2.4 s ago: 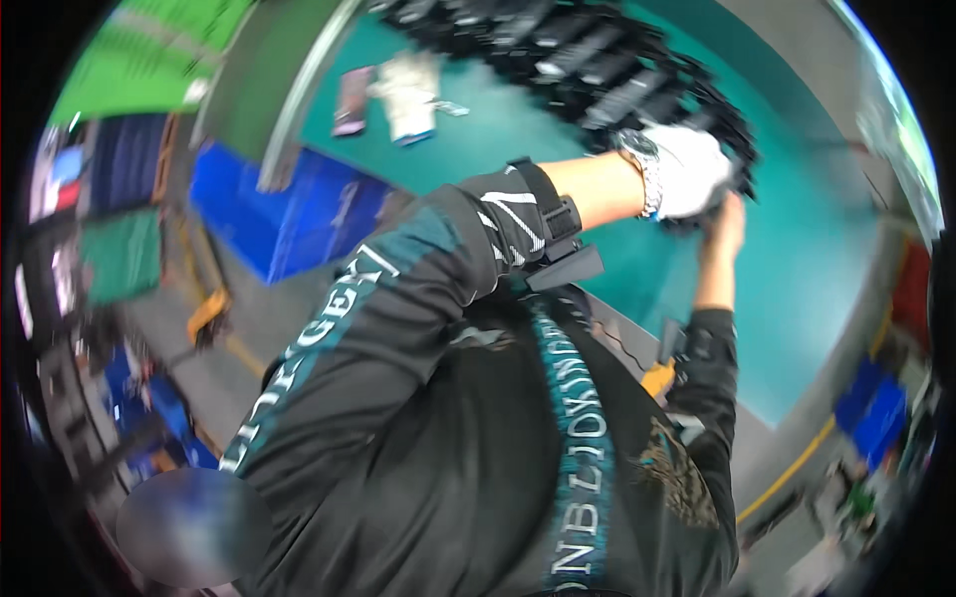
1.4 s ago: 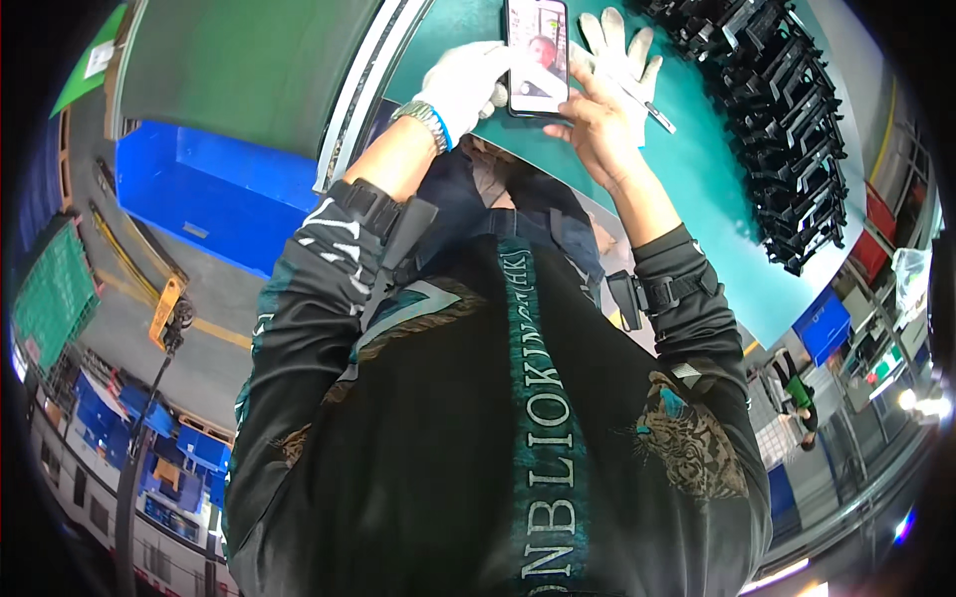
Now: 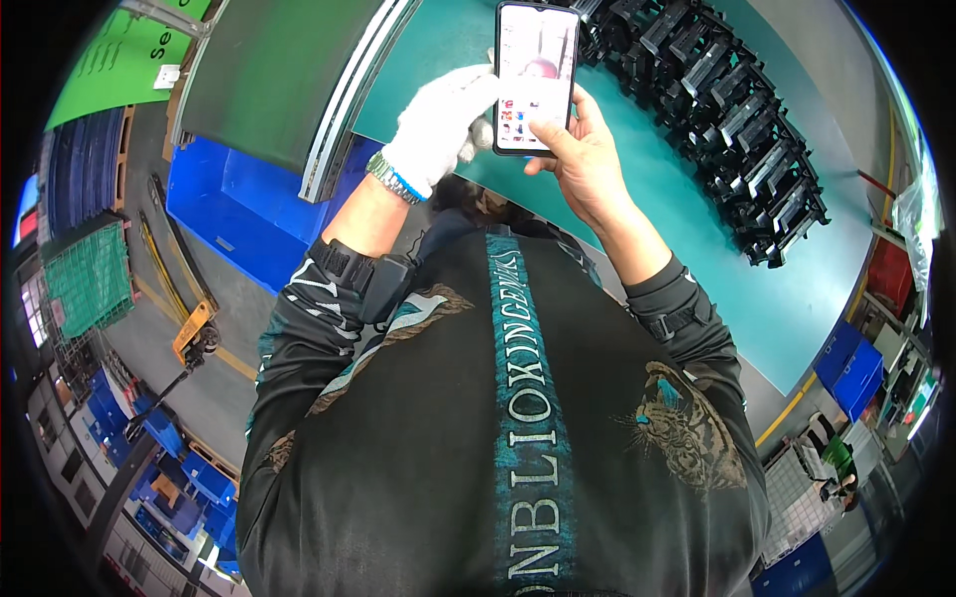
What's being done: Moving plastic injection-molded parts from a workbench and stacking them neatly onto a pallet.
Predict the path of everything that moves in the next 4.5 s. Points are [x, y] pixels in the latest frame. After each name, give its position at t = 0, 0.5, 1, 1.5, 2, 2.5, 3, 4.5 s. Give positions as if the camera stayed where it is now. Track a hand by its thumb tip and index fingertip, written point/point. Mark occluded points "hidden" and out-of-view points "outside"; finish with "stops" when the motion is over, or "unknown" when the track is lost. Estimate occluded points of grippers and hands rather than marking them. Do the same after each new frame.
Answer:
black smartphone: [535, 79] [540, 77] [534, 77] [537, 82] [535, 79] [534, 81] [524, 78] [506, 78]
left hand: [494, 82]/[504, 79] [498, 78]/[507, 77] [494, 82]/[504, 75] [498, 84]/[510, 79] [491, 82]/[503, 75] [491, 83]/[506, 80] [485, 85]/[502, 81] [458, 131]/[459, 122]
right hand: [535, 137]/[546, 84] [540, 141]/[546, 81] [531, 133]/[543, 83] [533, 145]/[545, 89] [528, 144]/[542, 85] [552, 128]/[547, 78] [549, 132]/[538, 77] [522, 154]/[532, 135]

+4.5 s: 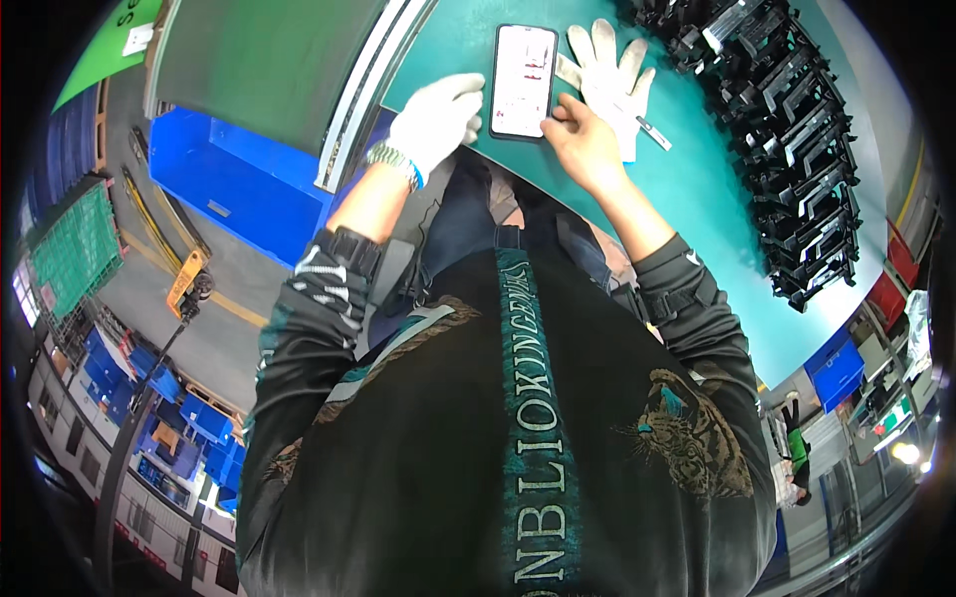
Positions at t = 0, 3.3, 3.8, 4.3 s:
right hand: [546, 124]/[558, 102] [581, 124]/[577, 91] [591, 139]/[574, 105] [594, 164]/[580, 135]

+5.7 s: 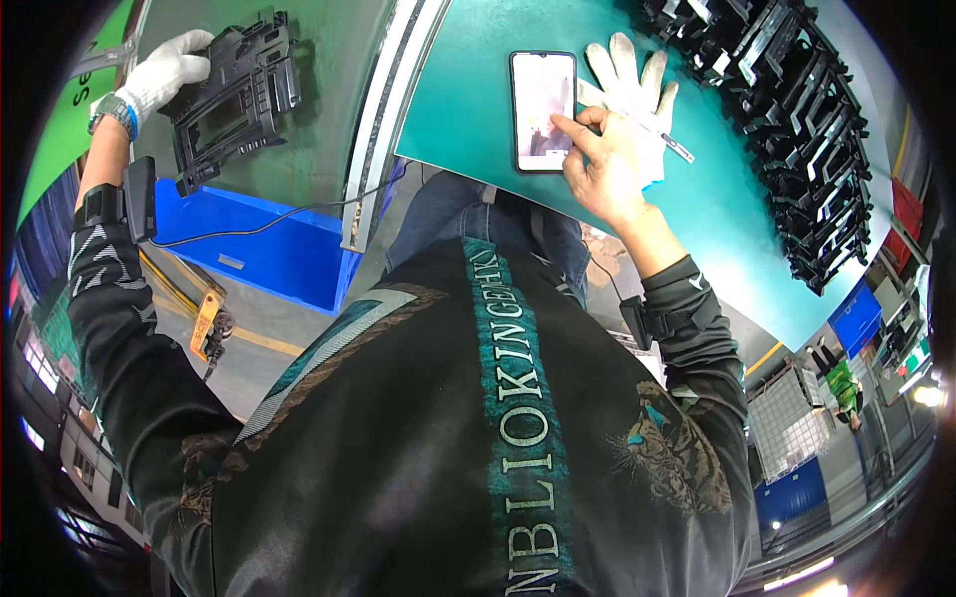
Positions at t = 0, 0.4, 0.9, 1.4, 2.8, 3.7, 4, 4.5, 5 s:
black molded plastic part: [232, 99] [248, 101] [231, 110] [170, 155] [168, 102] [170, 84] [145, 91] [183, 112] [159, 159]
left hand: [197, 65]/[205, 44] [214, 73]/[214, 69] [198, 72]/[207, 60] [139, 121]/[145, 102] [156, 156]/[145, 114] [143, 89]/[137, 98] [111, 136]/[108, 140] [164, 134]/[170, 129] [159, 183]/[173, 164]
right hand: [582, 149]/[559, 120] [586, 147]/[566, 115] [580, 155]/[556, 126] [603, 145]/[589, 103] [611, 163]/[606, 135] [575, 168]/[551, 148] [583, 172]/[562, 152] [582, 165]/[561, 144] [584, 170]/[568, 149]

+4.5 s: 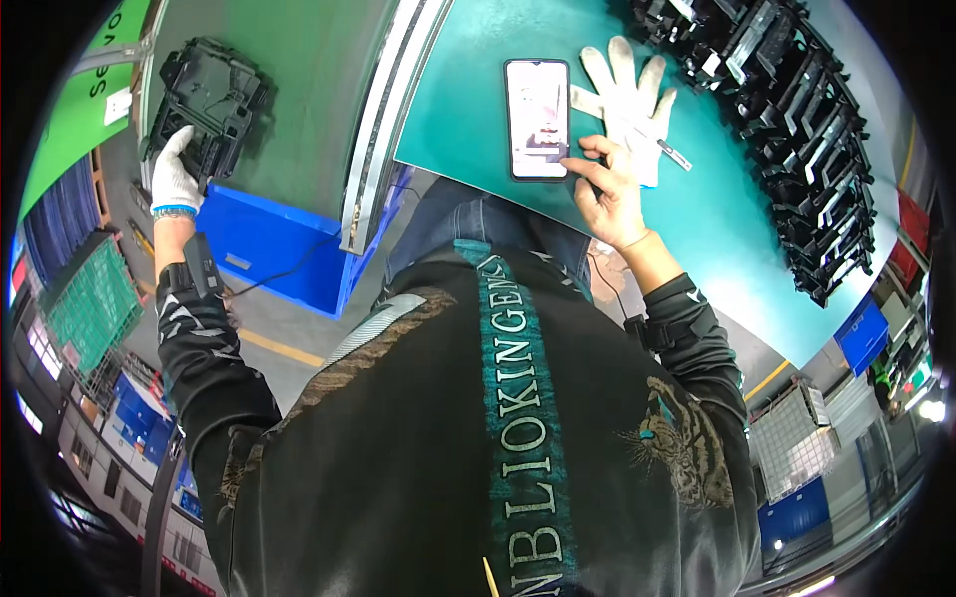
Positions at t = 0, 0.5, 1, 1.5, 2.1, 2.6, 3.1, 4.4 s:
slim silver utility knife: [665, 148] [665, 148] [665, 148] [665, 148] [665, 148] [541, 41] [588, 82] [496, 133]
black molded plastic part: [206, 112] [181, 154] [404, 192] [476, 141] [505, 157] [450, 246] [468, 201] [490, 194]
left hand: [187, 130]/[192, 127] [179, 177]/[194, 160] [349, 228]/[337, 206] [417, 172]/[416, 147] [441, 180]/[450, 157] [415, 253]/[417, 233] [438, 219]/[433, 194] [455, 200]/[458, 179]
right hand: [588, 182]/[568, 161] [590, 187]/[575, 166] [499, 207]/[491, 154] [507, 205]/[538, 137] [532, 225]/[551, 181] [565, 53]/[568, 37] [608, 106]/[601, 96] [540, 135]/[543, 136]

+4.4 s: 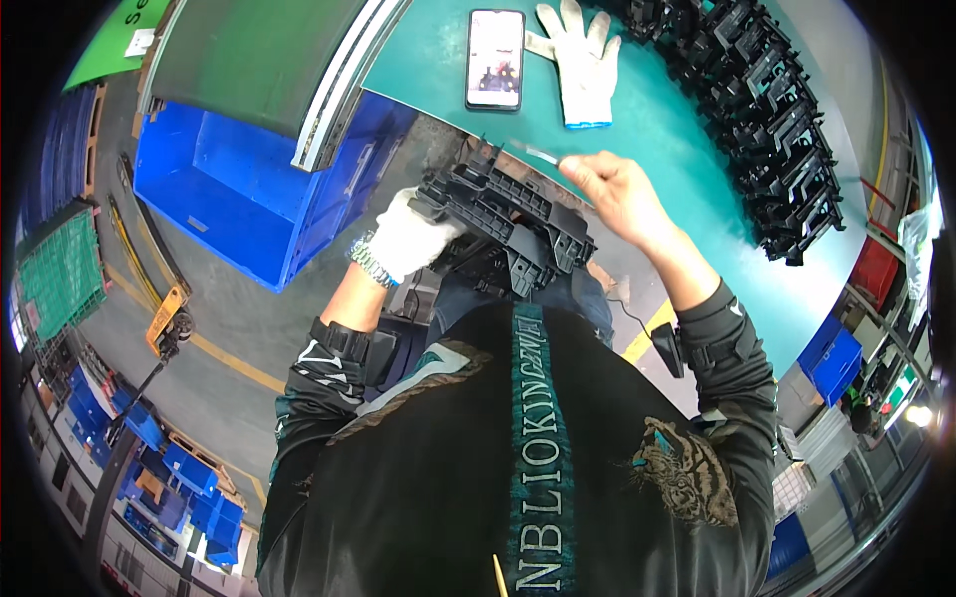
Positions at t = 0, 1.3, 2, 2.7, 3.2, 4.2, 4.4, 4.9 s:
slim silver utility knife: [544, 157] [649, 82] stops
black molded plastic part: [505, 221] [564, 212] [732, 282] [684, 165] [675, 153] [661, 140] stops
left hand: [470, 224]/[473, 202] [530, 220]/[531, 199] [799, 343]/[820, 293] [797, 216]/[788, 190] [824, 222]/[816, 206] [646, 408]/[652, 390] [659, 437]/[668, 413] [470, 470]/[466, 458]
right hand: [565, 166]/[563, 168] [602, 254]/[651, 200] [778, 310]/[777, 285] [772, 207]/[772, 208] [804, 230]/[795, 235] [710, 383]/[712, 375] [695, 433]/[697, 427] [582, 360]/[590, 355]

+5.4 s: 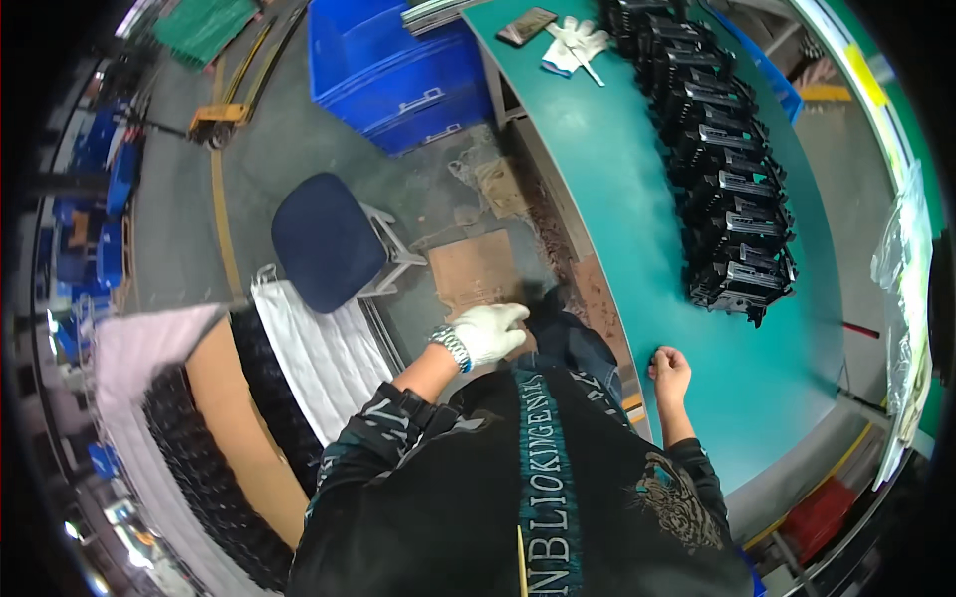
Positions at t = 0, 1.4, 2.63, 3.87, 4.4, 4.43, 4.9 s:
bunch of nested black plastic parts: [732, 216] [732, 216] [763, 255] [772, 254] [796, 242] [795, 239] [548, 212]
left hand: [514, 330]/[516, 311] [841, 288]/[852, 270] [843, 156]/[832, 137] [866, 186]/[859, 179] [875, 129]/[870, 125] [875, 127]/[871, 125] [548, 423]/[539, 377]
right hand: [656, 350]/[652, 351] [811, 336]/[804, 340] [816, 318]/[818, 336] [832, 296]/[835, 304] [855, 283]/[851, 290] [854, 281]/[851, 288] [689, 287]/[698, 248]

